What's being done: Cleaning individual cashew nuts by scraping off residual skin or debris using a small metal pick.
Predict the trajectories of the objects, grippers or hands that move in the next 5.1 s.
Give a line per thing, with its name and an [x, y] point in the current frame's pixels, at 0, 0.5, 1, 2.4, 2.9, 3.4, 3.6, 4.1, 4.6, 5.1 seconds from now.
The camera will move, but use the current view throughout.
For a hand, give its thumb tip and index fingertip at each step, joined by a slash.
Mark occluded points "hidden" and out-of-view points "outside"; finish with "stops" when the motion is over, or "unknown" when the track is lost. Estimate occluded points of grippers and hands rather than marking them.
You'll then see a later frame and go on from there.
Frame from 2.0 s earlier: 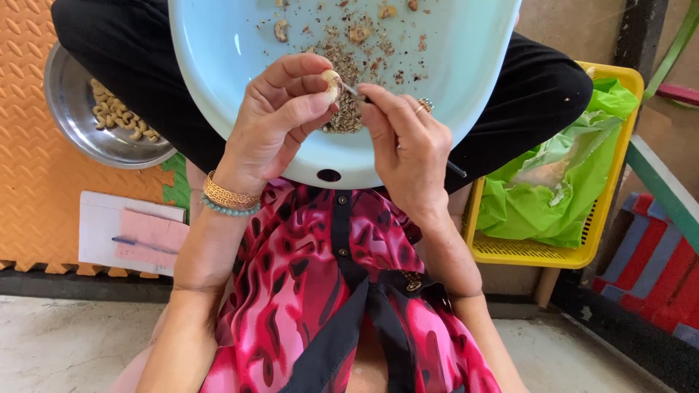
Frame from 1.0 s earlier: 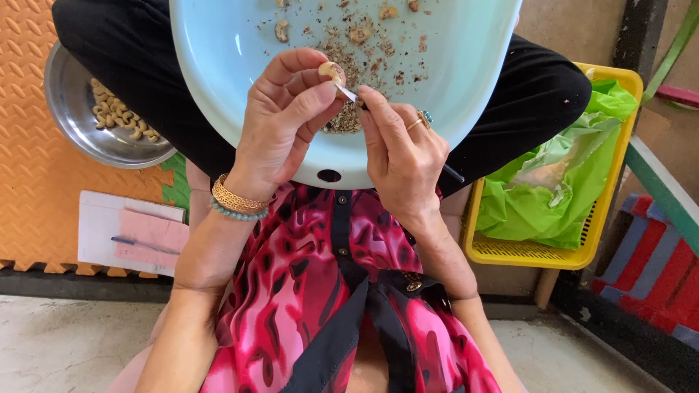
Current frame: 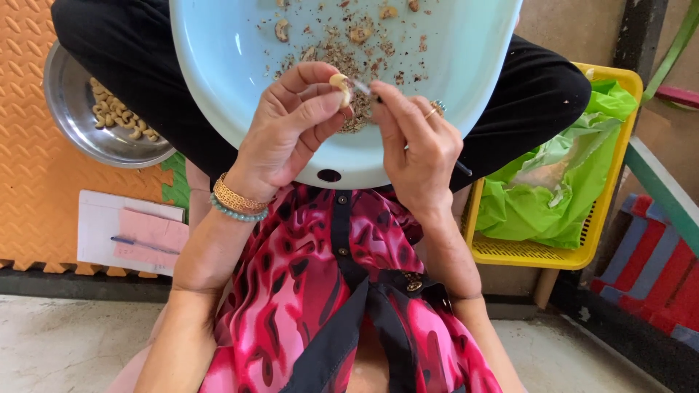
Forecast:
small metal pick with black handle: [376, 97] [367, 106] [363, 107] [360, 97] [356, 99] [353, 93] [370, 74] [362, 100] [359, 100] [373, 85]
cashew nut: [341, 87] [338, 75] [340, 76] [340, 76] [335, 76] [330, 73] [336, 84] [336, 76] [335, 76] [339, 88]
left hand: [336, 101]/[336, 77] [333, 92]/[333, 61] [333, 91]/[335, 66] [335, 88]/[341, 65] [330, 90]/[332, 71] [326, 85]/[329, 70] [330, 95]/[333, 78] [338, 100]/[333, 65] [335, 98]/[328, 70] [336, 107]/[338, 75]
right hand: [378, 105]/[376, 86] [371, 112]/[372, 93] [366, 111]/[370, 93] [362, 105]/[368, 86] [357, 104]/[364, 86] [355, 99]/[361, 79] [372, 85]/[379, 66] [364, 106]/[368, 85] [363, 105]/[367, 86] [376, 94]/[380, 73]

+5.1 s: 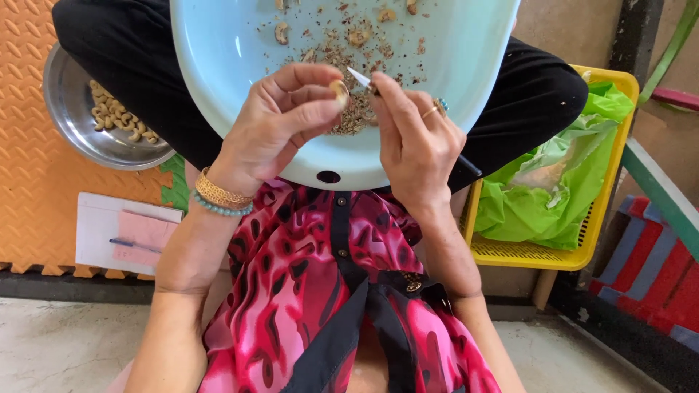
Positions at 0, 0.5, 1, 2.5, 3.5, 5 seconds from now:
small metal pick with black handle: [374, 88] [361, 106] [360, 105] [366, 111] stops
left hand: [336, 110]/[338, 78] [330, 97]/[332, 70] [329, 98]/[332, 71] [342, 109]/[342, 79] [334, 111]/[338, 85] [337, 108]/[338, 86]
right hand: [376, 97]/[380, 76] [364, 112]/[367, 92] [363, 112]/[366, 92] [369, 118]/[372, 102] stops

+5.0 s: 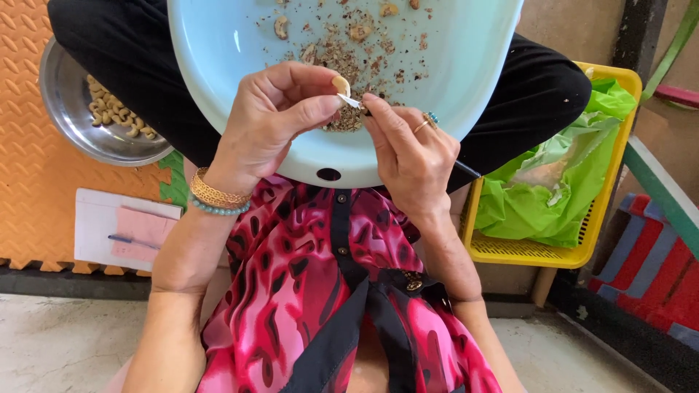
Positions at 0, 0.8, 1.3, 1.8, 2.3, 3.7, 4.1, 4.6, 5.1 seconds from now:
small metal pick with black handle: [364, 108] [363, 102] [385, 92] [396, 89] [446, 84] [415, 79] [406, 89] stops
cashew nut: [342, 86] [340, 87] [329, 88] [26, 44] hidden hidden hidden hidden hidden
cashew nut: [414, 3] [414, 3] [414, 3] [414, 3] [414, 3] [394, 59] [383, 54] stops
left hand: [338, 104]/[339, 82] [338, 104]/[336, 82] [312, 90]/[333, 71] [19, 54]/[1, 39] outside [386, 50]/[406, 30] [374, 60]/[391, 32] [370, 57]/[382, 31] [372, 66]/[381, 35]
right hand: [370, 114]/[371, 98] [367, 105]/[371, 90] [388, 99]/[389, 81] [401, 98]/[402, 80] [452, 94]/[452, 75] [418, 88]/[413, 67] [413, 96]/[400, 77] stops

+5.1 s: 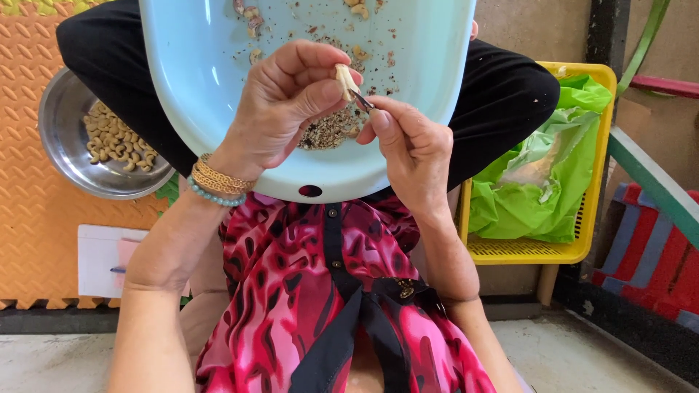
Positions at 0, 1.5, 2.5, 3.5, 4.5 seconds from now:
cashew nut: [346, 81] [349, 69] [349, 73] [349, 81] [342, 96]
left hand: [338, 90]/[343, 62] [344, 80]/[339, 54] [340, 84]/[337, 60] [344, 93]/[343, 65] [335, 111]/[339, 79]
right hand: [379, 115]/[366, 101] [372, 107]/[373, 90] [371, 108]/[373, 91] [360, 110]/[370, 86] [376, 121]/[374, 100]

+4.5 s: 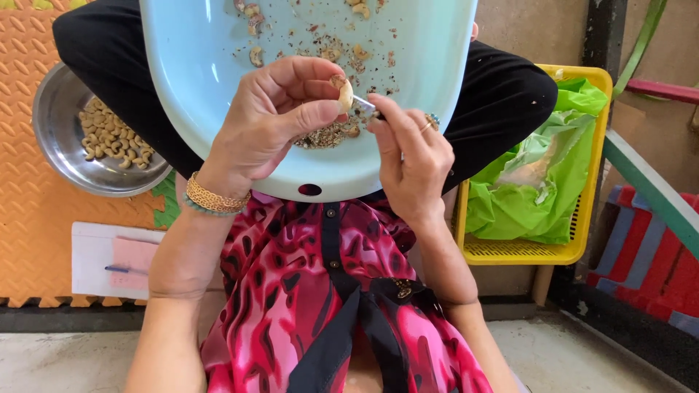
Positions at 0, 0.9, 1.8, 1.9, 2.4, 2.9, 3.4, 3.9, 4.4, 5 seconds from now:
small metal pick with black handle: [377, 111] [370, 120] [382, 112] [382, 112] [376, 121] [359, 132] [357, 128] [357, 128] [351, 125] [353, 120]
cashew nut: [344, 94] [345, 93] [348, 123] [347, 125] [339, 125] [332, 123] [330, 123] [329, 122] [332, 120] [330, 116]
left hand: [336, 109]/[340, 77] [337, 111]/[344, 78] [348, 146]/[354, 106] [349, 148]/[352, 108] [342, 149]/[344, 107] [340, 148]/[339, 105] [337, 146]/[337, 108] [334, 142]/[338, 106] [341, 143]/[337, 105] [344, 139]/[335, 107]
right hand: [377, 119]/[375, 99] [372, 125]/[365, 106] [360, 120]/[360, 111] [358, 121]/[362, 115] [362, 127]/[357, 119] [359, 137]/[354, 120] [355, 129]/[355, 113] [361, 132]/[350, 117] [351, 127]/[353, 113] [353, 118]/[360, 103]

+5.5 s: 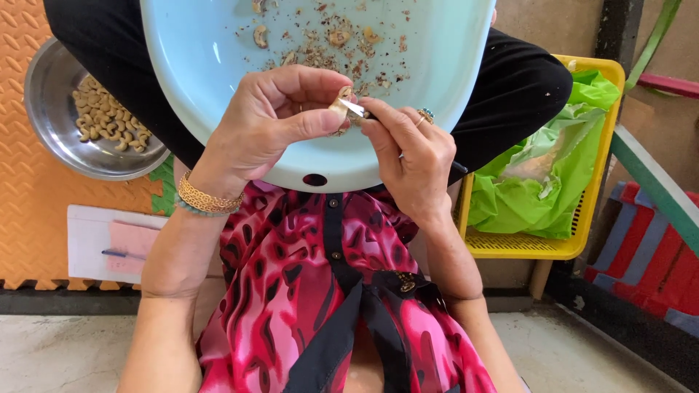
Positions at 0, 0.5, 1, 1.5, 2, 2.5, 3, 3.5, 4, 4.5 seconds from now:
small metal pick with black handle: [367, 115] [364, 112] [367, 115] [366, 112] [379, 100] [366, 113] [362, 110] [363, 105] [368, 100] [373, 108]
left hand: [340, 120]/[347, 85] [339, 120]/[341, 90] [329, 107]/[341, 89] [339, 114]/[342, 92] [340, 119]/[348, 101] [335, 107]/[343, 95] [328, 110]/[339, 98] [327, 112]/[337, 97] [337, 111]/[339, 98] [328, 111]/[326, 93]
right hand: [367, 119]/[366, 99] [361, 115]/[368, 96] [368, 120]/[368, 100] [366, 116]/[371, 97] [378, 108]/[380, 88] [369, 120]/[369, 101] [363, 117]/[365, 97] [363, 112]/[363, 94] [370, 107]/[370, 88] [374, 115]/[371, 96]

